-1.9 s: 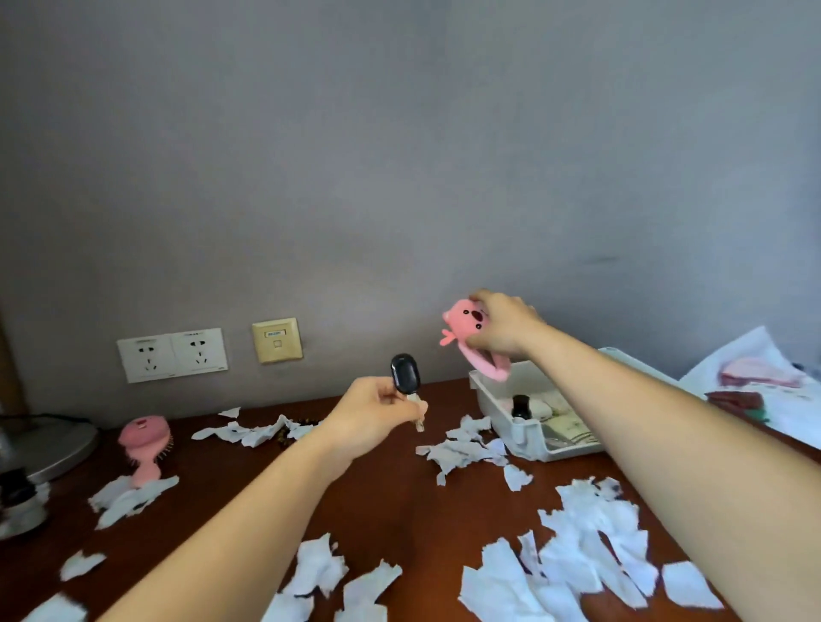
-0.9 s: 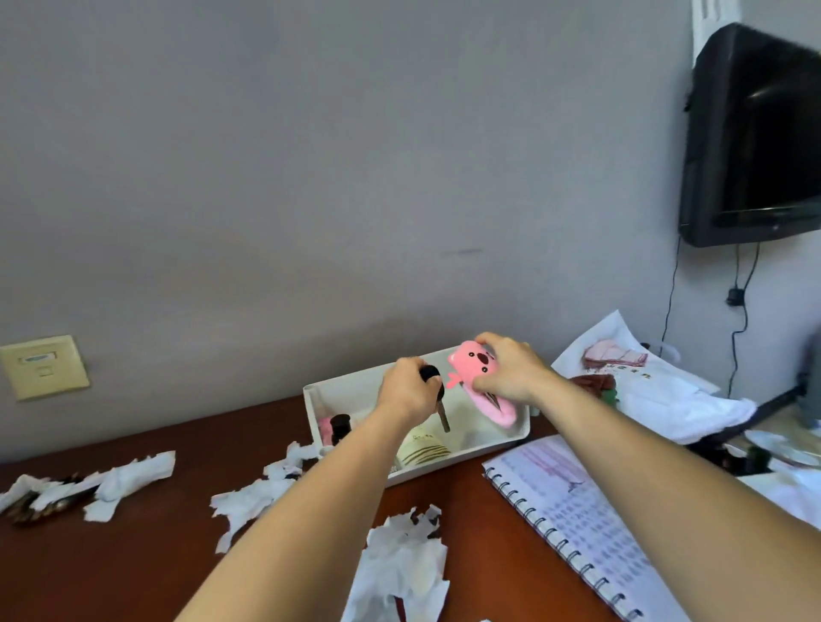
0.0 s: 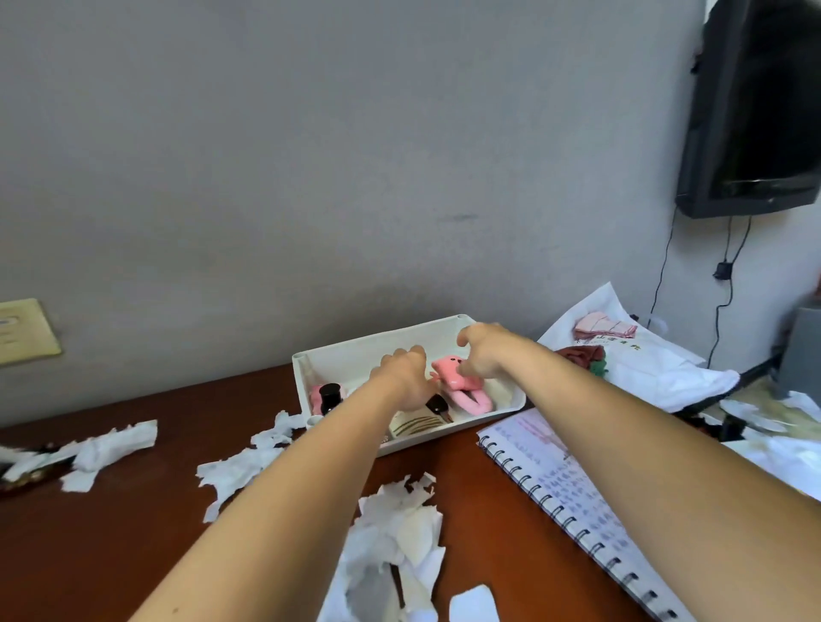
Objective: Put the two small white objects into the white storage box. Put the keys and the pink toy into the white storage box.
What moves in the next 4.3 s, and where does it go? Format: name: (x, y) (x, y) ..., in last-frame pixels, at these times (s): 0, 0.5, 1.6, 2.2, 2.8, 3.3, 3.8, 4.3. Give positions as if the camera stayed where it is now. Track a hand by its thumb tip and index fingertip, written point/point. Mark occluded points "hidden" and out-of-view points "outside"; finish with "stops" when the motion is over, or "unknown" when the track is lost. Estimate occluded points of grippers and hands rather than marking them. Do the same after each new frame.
brown bead bracelet: (28, 472) (28, 472) (28, 472) (28, 472) outside outside outside (35, 495)
left hand: (438, 378)/(418, 359) (335, 405)/(331, 371) outside outside outside outside outside outside
right hand: (460, 369)/(464, 349) (387, 387)/(395, 365) outside outside outside outside outside outside

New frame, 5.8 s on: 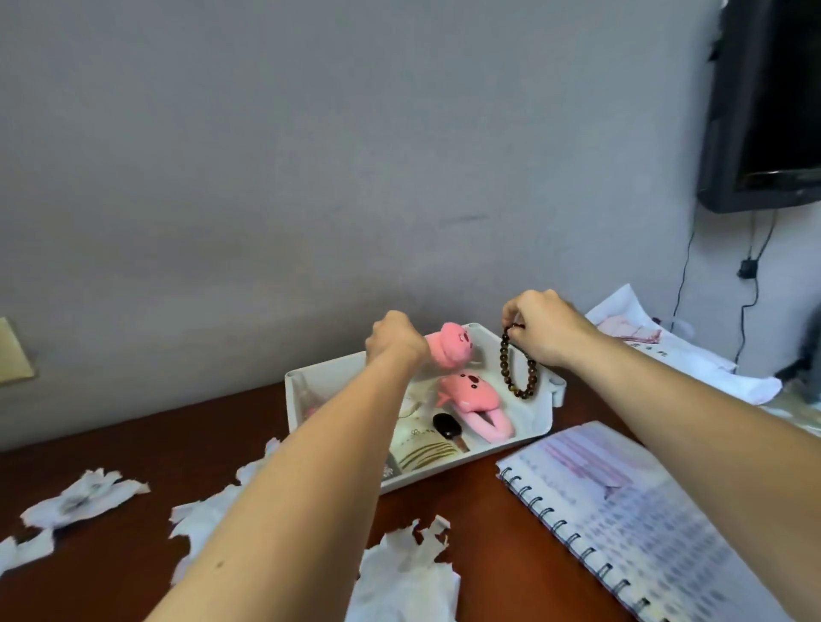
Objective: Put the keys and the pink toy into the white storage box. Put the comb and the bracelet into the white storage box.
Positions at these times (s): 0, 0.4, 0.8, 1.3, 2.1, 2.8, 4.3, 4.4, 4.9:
brown bead bracelet: (518, 364) (513, 393) (508, 412) stops
left hand: (411, 340)/(398, 335) (419, 374)/(418, 370) (427, 372)/(423, 368) (378, 382)/(360, 363) outside unknown
right hand: (520, 327)/(502, 333) (511, 350)/(492, 356) (508, 354)/(484, 353) (429, 373)/(417, 372) outside outside outside outside unknown

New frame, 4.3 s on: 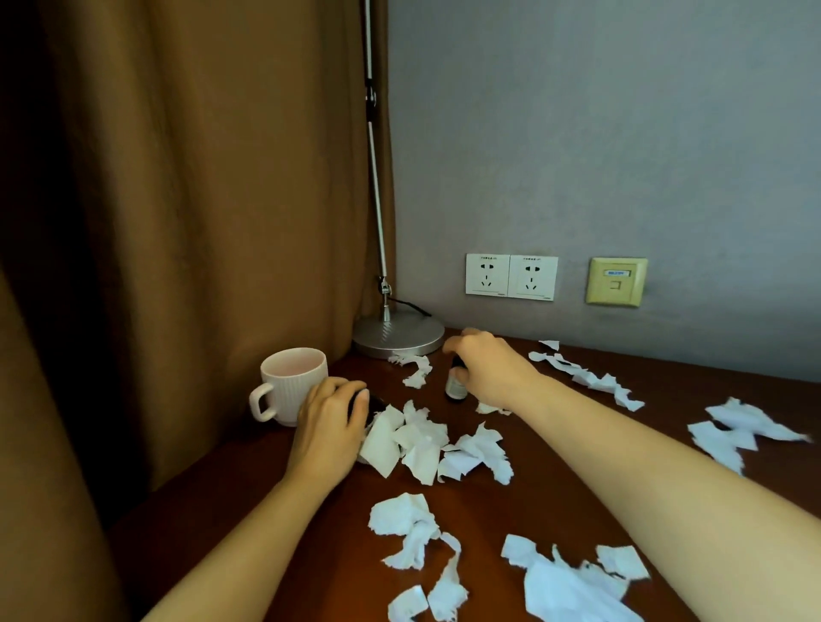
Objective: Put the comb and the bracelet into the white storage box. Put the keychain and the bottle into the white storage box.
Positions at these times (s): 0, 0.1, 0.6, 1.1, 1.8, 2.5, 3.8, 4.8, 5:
keychain with keys and gourd charm: (367, 405) (364, 404) (420, 408) (724, 419) outside outside outside stops
small dark bottle with white label: (457, 380) (469, 374) (591, 349) outside outside outside outside stops
left hand: (361, 389)/(363, 378) (353, 382)/(363, 370) (415, 340)/(430, 334) (730, 322)/(747, 327) outside outside outside (566, 456)/(535, 411) (494, 457)/(467, 408)
right hand: (455, 368)/(449, 349) (468, 362)/(462, 342) (580, 333)/(561, 304) outside outside outside outside (642, 424)/(632, 409) (581, 433)/(574, 413)

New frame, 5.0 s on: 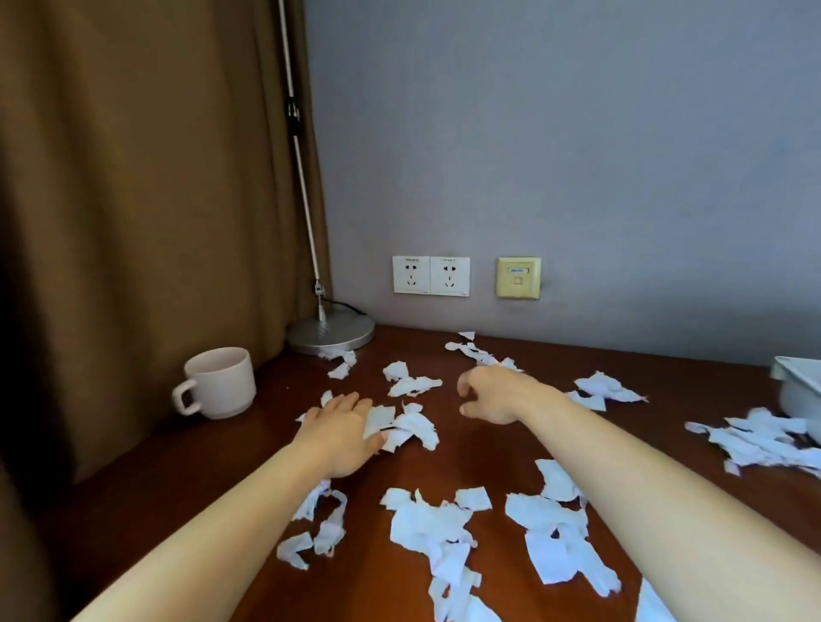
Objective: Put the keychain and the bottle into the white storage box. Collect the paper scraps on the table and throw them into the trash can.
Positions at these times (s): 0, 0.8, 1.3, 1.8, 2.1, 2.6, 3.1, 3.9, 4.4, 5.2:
small bunch of white paper scraps: (316, 523) (316, 523) (316, 523) (352, 516) (377, 504) (415, 488) (421, 487) (467, 462) (682, 532) outside
large bunch of white paper scraps: (436, 541) (436, 541) (436, 541) (440, 552) (443, 524) (479, 500) (482, 491) (592, 443) outside outside
left hand: (386, 430)/(371, 392) (358, 433)/(360, 407) (360, 457)/(361, 428) (370, 527)/(361, 466) (386, 520)/(384, 462) (428, 499)/(427, 461) (429, 481)/(430, 487) (472, 428)/(465, 463) (748, 519)/(737, 515) outside
right hand: (460, 405)/(460, 390) (398, 434)/(391, 413) (437, 490)/(427, 452) (427, 586)/(420, 509) (430, 552)/(424, 498) (476, 513)/(501, 466) (493, 488)/(494, 489) (605, 422)/(614, 478) outside outside

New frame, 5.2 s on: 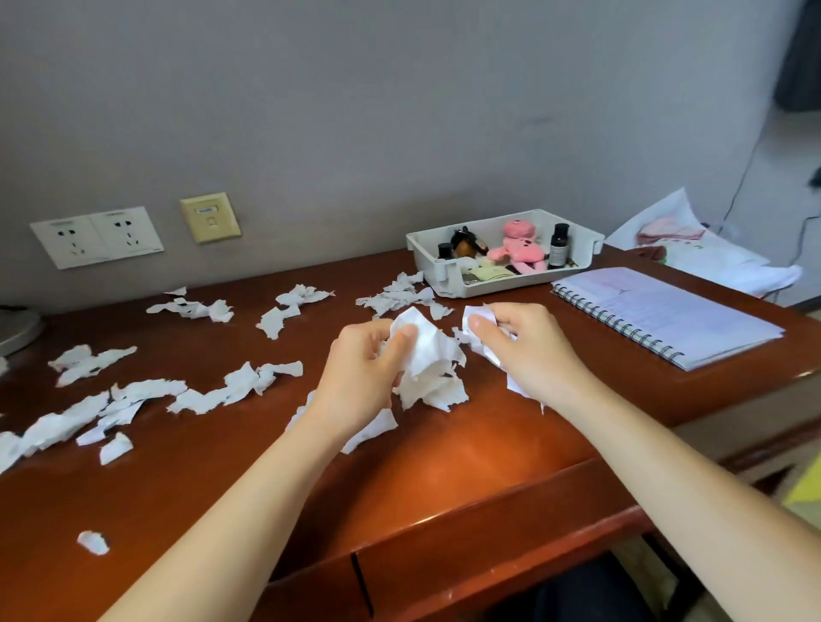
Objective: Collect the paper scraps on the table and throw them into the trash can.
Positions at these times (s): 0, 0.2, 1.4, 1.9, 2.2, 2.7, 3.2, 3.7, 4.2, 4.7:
small bunch of white paper scraps: (421, 346) (481, 351) outside outside outside outside outside outside hidden hidden
large bunch of white paper scraps: (486, 333) (545, 344) outside outside outside outside outside outside hidden hidden
long white paper scraps: (312, 428) (312, 428) (312, 428) (312, 428) (312, 428) (312, 428) (312, 428) (312, 428) (312, 428) (363, 400)
wide clump of white paper scraps: (423, 376) (423, 376) (423, 376) (423, 376) (423, 376) (423, 376) (423, 376) (423, 376) (423, 376) (398, 364)
left hand: (410, 320)/(394, 365) (477, 326)/(457, 376) outside outside outside outside outside (773, 516)/(763, 457) (437, 432)/(416, 359) (380, 395)/(358, 351)
right hand: (473, 316)/(502, 347) (532, 324)/(538, 351) outside outside outside outside outside (743, 458)/(710, 441) (481, 398)/(475, 352) (373, 379)/(389, 326)

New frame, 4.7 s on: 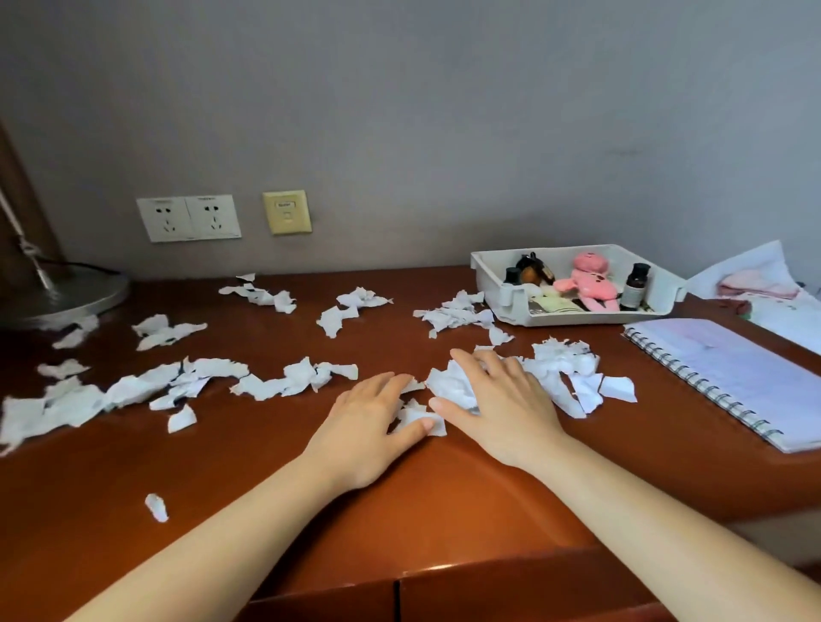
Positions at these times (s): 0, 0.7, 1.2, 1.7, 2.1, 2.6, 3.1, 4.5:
long white paper scraps: (416, 415) (407, 362) (415, 356) (423, 368) (473, 406) (525, 442) (521, 441) outside
wide clump of white paper scraps: (453, 385) (444, 357) (452, 339) (500, 343) (561, 387) (586, 404) (565, 432) outside
left hand: (434, 415)/(415, 365) (409, 353)/(409, 351) (416, 339)/(411, 351) (420, 342)/(406, 372) (481, 379)/(487, 365) (541, 414)/(527, 427) (529, 399)/(508, 425) outside
right hand: (429, 396)/(450, 344) (438, 347)/(438, 339) (441, 332)/(441, 337) (487, 323)/(483, 336) (540, 367)/(538, 378) (568, 393)/(587, 420) (542, 416)/(553, 418) outside

